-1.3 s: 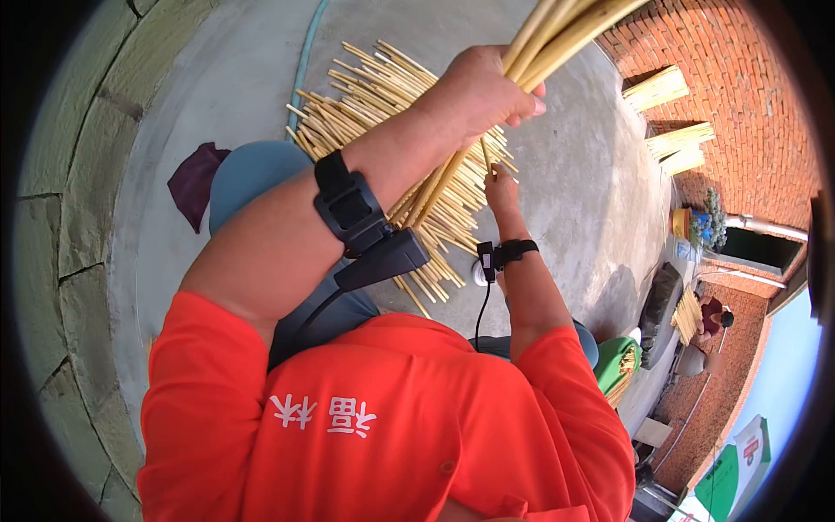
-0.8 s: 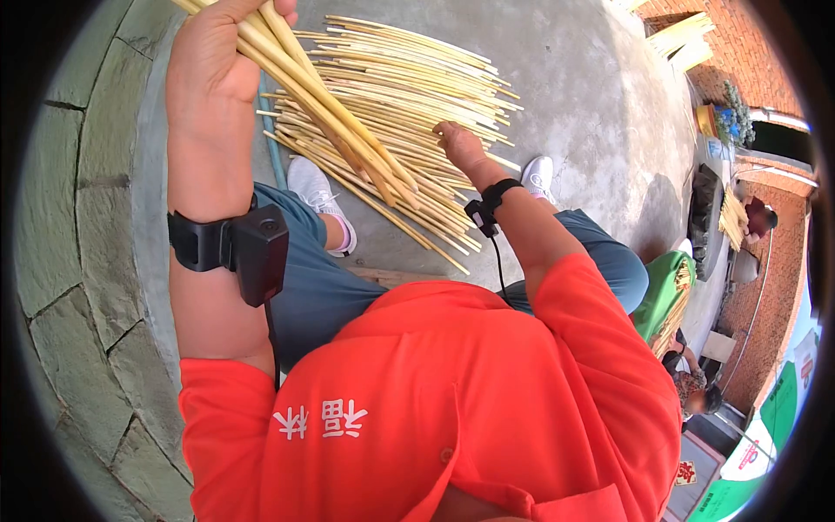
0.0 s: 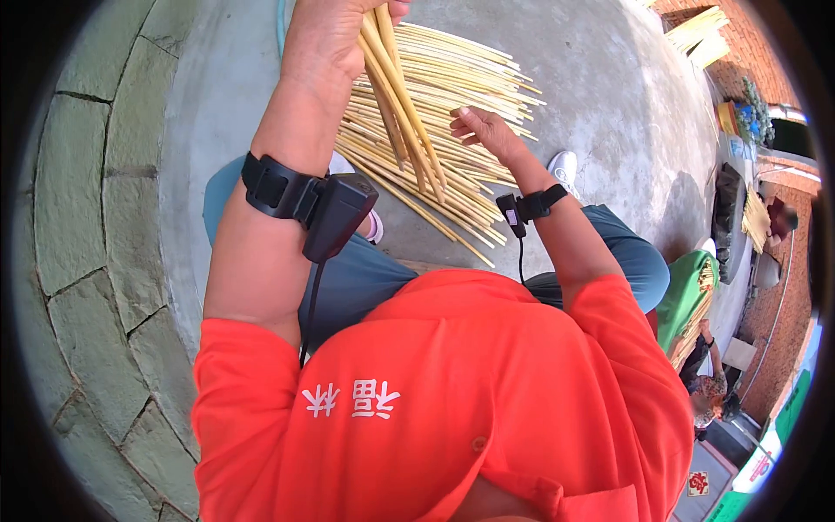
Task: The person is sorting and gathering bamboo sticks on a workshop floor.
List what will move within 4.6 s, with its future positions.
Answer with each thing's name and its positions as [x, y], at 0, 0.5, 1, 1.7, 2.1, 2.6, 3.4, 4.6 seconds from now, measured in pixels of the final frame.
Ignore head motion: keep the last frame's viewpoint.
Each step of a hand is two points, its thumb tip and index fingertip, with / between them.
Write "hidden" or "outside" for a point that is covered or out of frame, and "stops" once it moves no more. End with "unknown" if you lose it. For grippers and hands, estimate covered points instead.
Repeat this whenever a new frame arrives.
bundle of bamboo sticks: [372, 26] [367, 7] [356, 24] [349, 12] [359, 4] [361, 6] [363, 6] [388, 13]
left hand: outside outside outside outside outside outside outside [398, 2]/outside
right hand: [459, 112]/[453, 115] [399, 145]/[404, 121] [391, 171]/[386, 144] [472, 119]/[474, 109] [445, 87]/[449, 70] unknown

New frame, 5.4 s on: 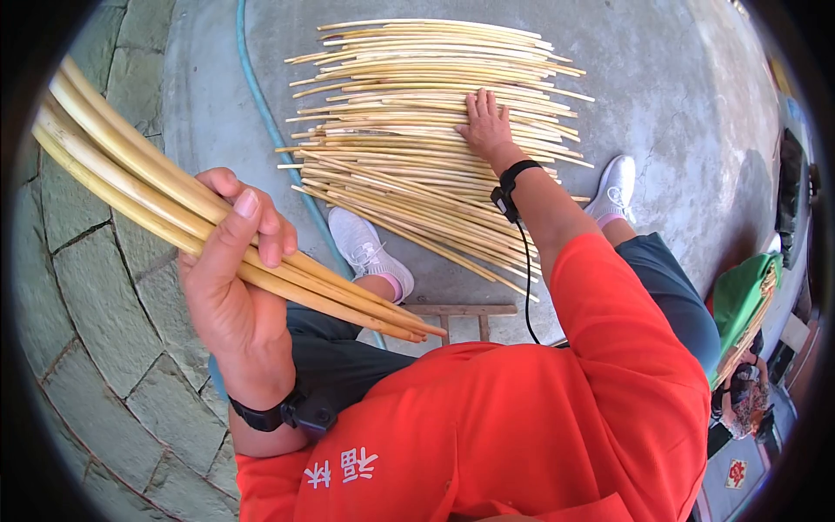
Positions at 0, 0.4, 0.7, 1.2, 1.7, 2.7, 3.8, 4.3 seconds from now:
bundle of bamboo sticks: [224, 238] [220, 243] [223, 228] [231, 235] [225, 211] [230, 199] [232, 186] [220, 221]
left hand: [247, 188]/[232, 176] [246, 193]/[227, 180] [252, 182]/[233, 174] [256, 187]/[240, 175] [248, 169]/[234, 161] [256, 157]/[239, 152] [253, 151]/[241, 148] [239, 180]/[227, 176]

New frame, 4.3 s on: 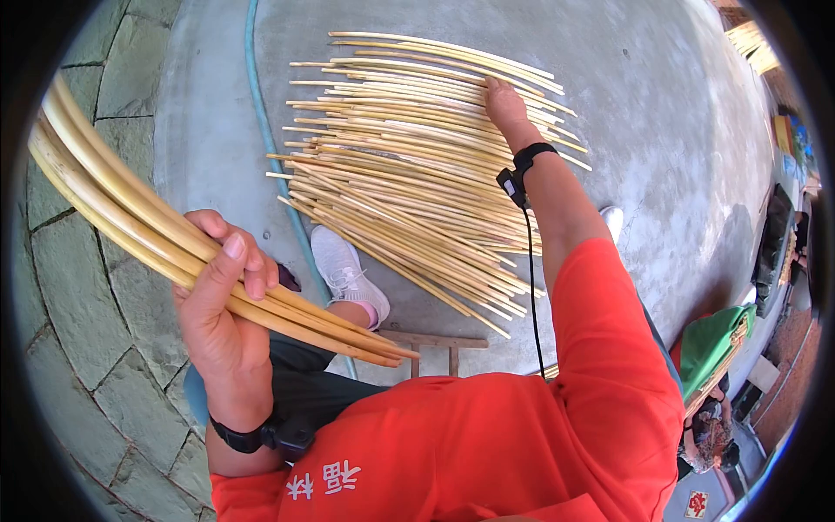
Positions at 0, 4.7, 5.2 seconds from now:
right hand: [483, 90]/[486, 76] [426, 266]/[423, 258] [419, 260]/[421, 251]

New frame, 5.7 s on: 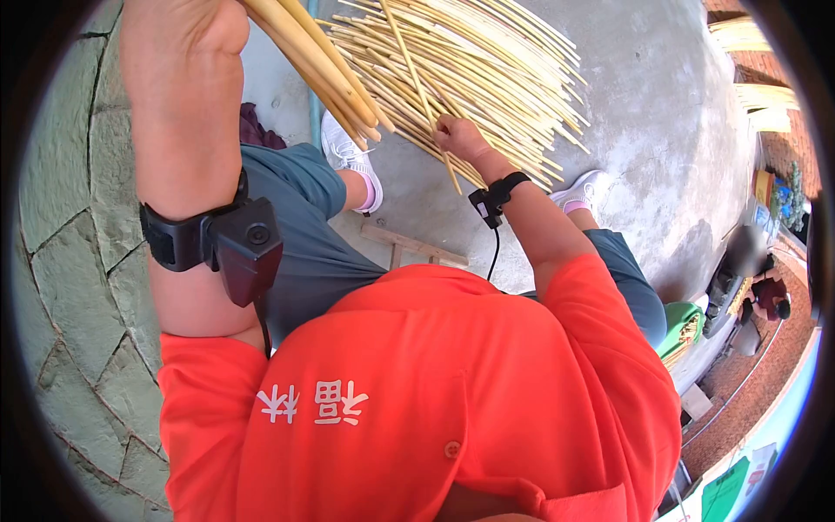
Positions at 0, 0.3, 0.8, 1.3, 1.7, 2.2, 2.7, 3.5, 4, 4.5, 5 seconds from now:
bundle of bamboo sticks: [277, 16] outside outside [487, 28] [539, 42] [563, 45] [537, 38] [546, 69] [527, 55] [518, 54] [480, 33]
thin bamboo stick: [417, 85] [478, 23] outside [542, 74] [588, 90] [598, 69] [589, 69] [559, 111] [562, 69] [553, 72] [687, 382]
right hand: [438, 132]/[441, 132] [481, 65]/[464, 60] [500, 140]/[471, 123] [550, 164]/[535, 166] [568, 190]/[570, 181] [577, 179]/[565, 174] [574, 166]/[574, 170] [553, 156]/[549, 155] [557, 155]/[544, 153] [556, 157]/[544, 162] [733, 366]/[734, 355]

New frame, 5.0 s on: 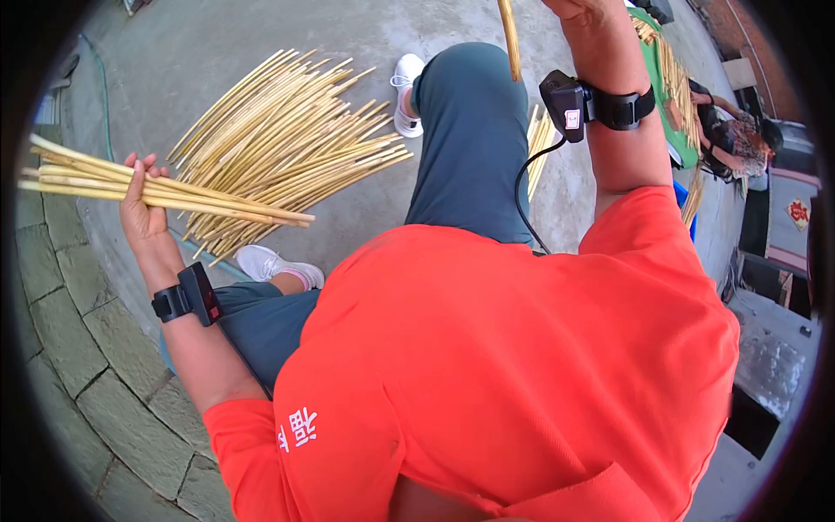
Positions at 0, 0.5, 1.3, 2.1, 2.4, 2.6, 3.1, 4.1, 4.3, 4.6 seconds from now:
bundle of bamboo sticks: [159, 192] [162, 199] [178, 212] [161, 197] [175, 183] [167, 181] [162, 184] [263, 182] [255, 180] [260, 186]
thin bamboo stick: [506, 20] [546, 182] [535, 176] hidden hidden hidden hidden hidden hidden hidden
left hand: [137, 163]/[135, 154] [155, 168]/[154, 165] [182, 188]/[178, 186] [151, 172]/[149, 155] [174, 162]/[169, 158] [155, 166]/[160, 149] [173, 161]/[168, 162] [294, 205]/[290, 187] [287, 201]/[287, 180] [289, 211]/[286, 188]
right hand: outside [537, 202]/[541, 206] [510, 212]/[516, 215] [245, 102]/[242, 81] [239, 240]/[230, 199] [217, 228]/[213, 220] [181, 200]/[176, 156] [243, 213]/[243, 199] [234, 214]/[237, 202] [236, 219]/[237, 205]

